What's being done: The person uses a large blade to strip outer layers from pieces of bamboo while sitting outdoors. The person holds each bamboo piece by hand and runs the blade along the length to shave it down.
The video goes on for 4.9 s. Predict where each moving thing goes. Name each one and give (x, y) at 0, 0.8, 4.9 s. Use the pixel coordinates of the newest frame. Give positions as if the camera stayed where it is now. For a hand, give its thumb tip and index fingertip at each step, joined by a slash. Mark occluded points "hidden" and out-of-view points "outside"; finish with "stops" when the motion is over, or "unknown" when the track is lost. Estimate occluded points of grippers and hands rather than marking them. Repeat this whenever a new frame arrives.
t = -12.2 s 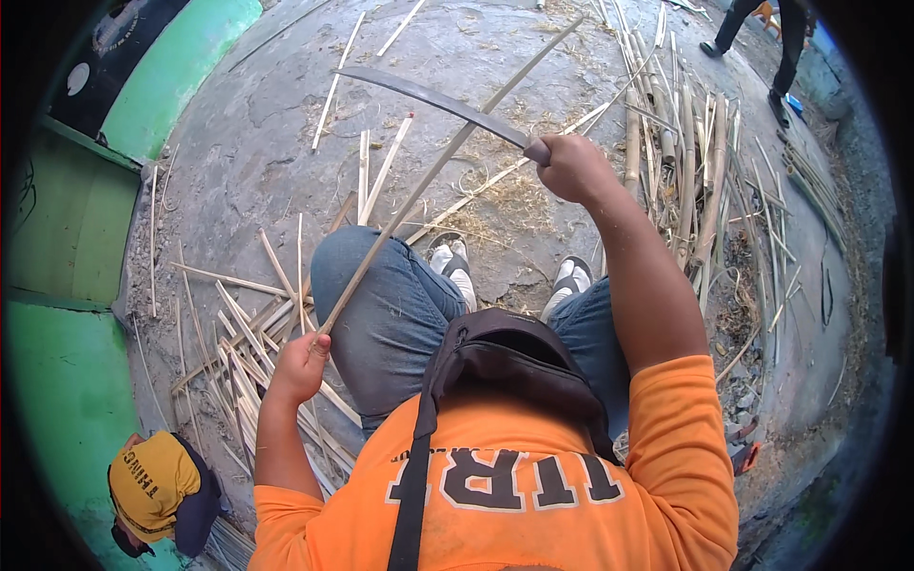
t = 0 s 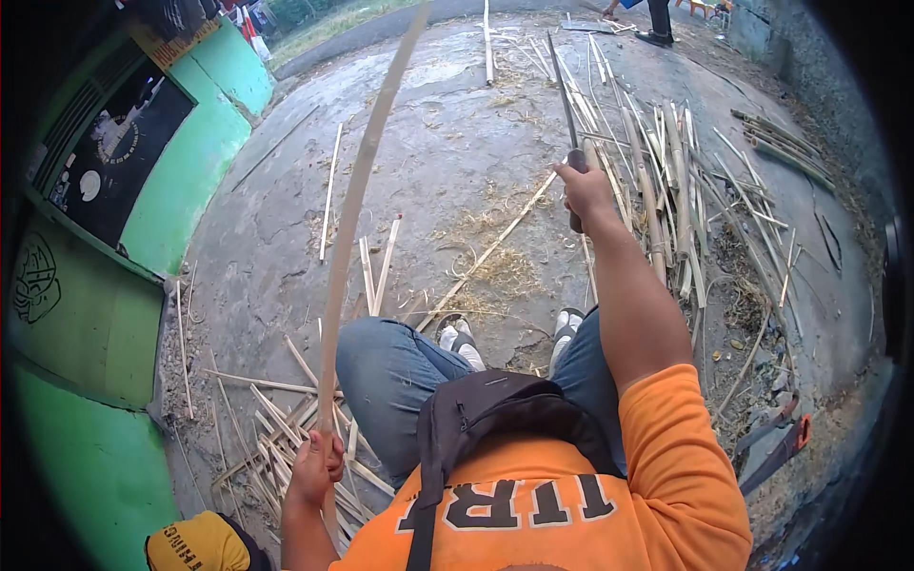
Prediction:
machete with wooden handle: (568, 117) (437, 202) (409, 249)
thin bamboo strip: (347, 228) (406, 291) (429, 259)
left hand: (310, 427)/(339, 450) (352, 454)/(355, 469) (341, 445)/(344, 462)
right hand: (556, 160)/(564, 174) (508, 226)/(513, 222) (502, 244)/(503, 241)

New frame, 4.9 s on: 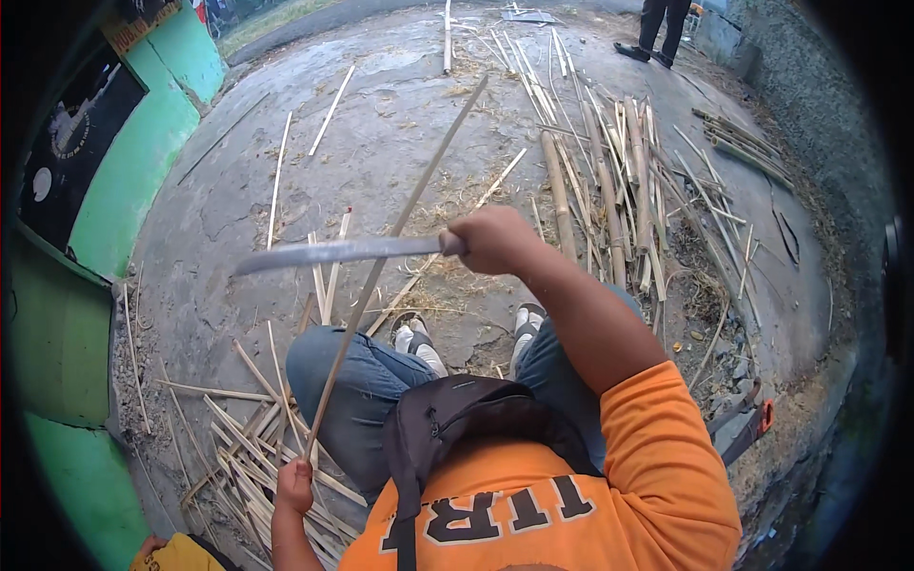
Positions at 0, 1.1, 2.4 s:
machete with wooden handle: (364, 248) (372, 248) (381, 217)
right hand: (466, 242)/(467, 238) (473, 250)/(473, 246) (486, 220)/(487, 215)

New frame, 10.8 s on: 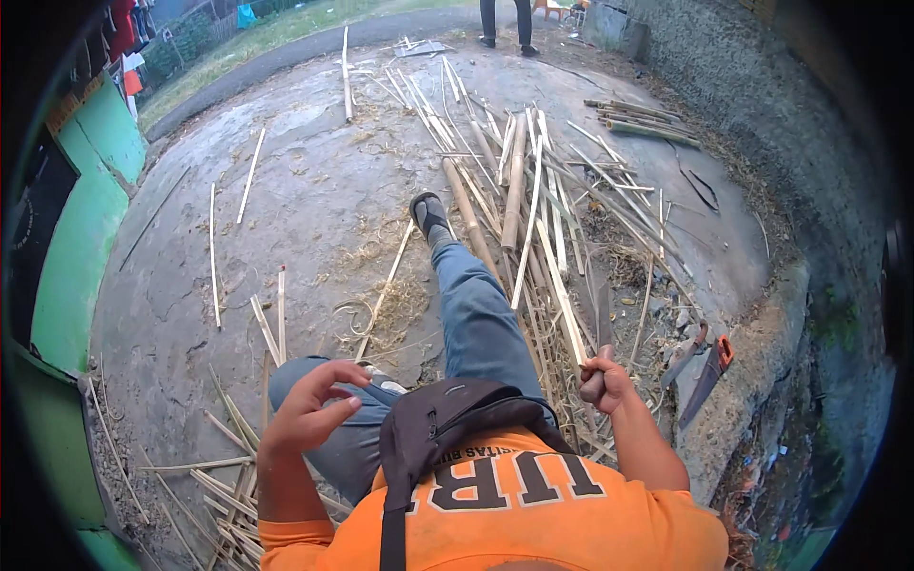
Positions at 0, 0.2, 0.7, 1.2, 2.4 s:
machete with wooden handle: (600, 321) (598, 298) (549, 270) (545, 267) (375, 205)
wide pale bamboo strip: (563, 297) (556, 279) (523, 263) (520, 263) (299, 328)
left hand: (361, 400)/(366, 381) (418, 355)/(422, 335) (503, 278)/(499, 308) (512, 289)/(509, 308) (285, 495)/(294, 480)
right hand: (590, 359)/(591, 361) (585, 319)/(584, 322) (523, 297)/(522, 298) (516, 304)/(522, 306) (389, 300)/(397, 282)

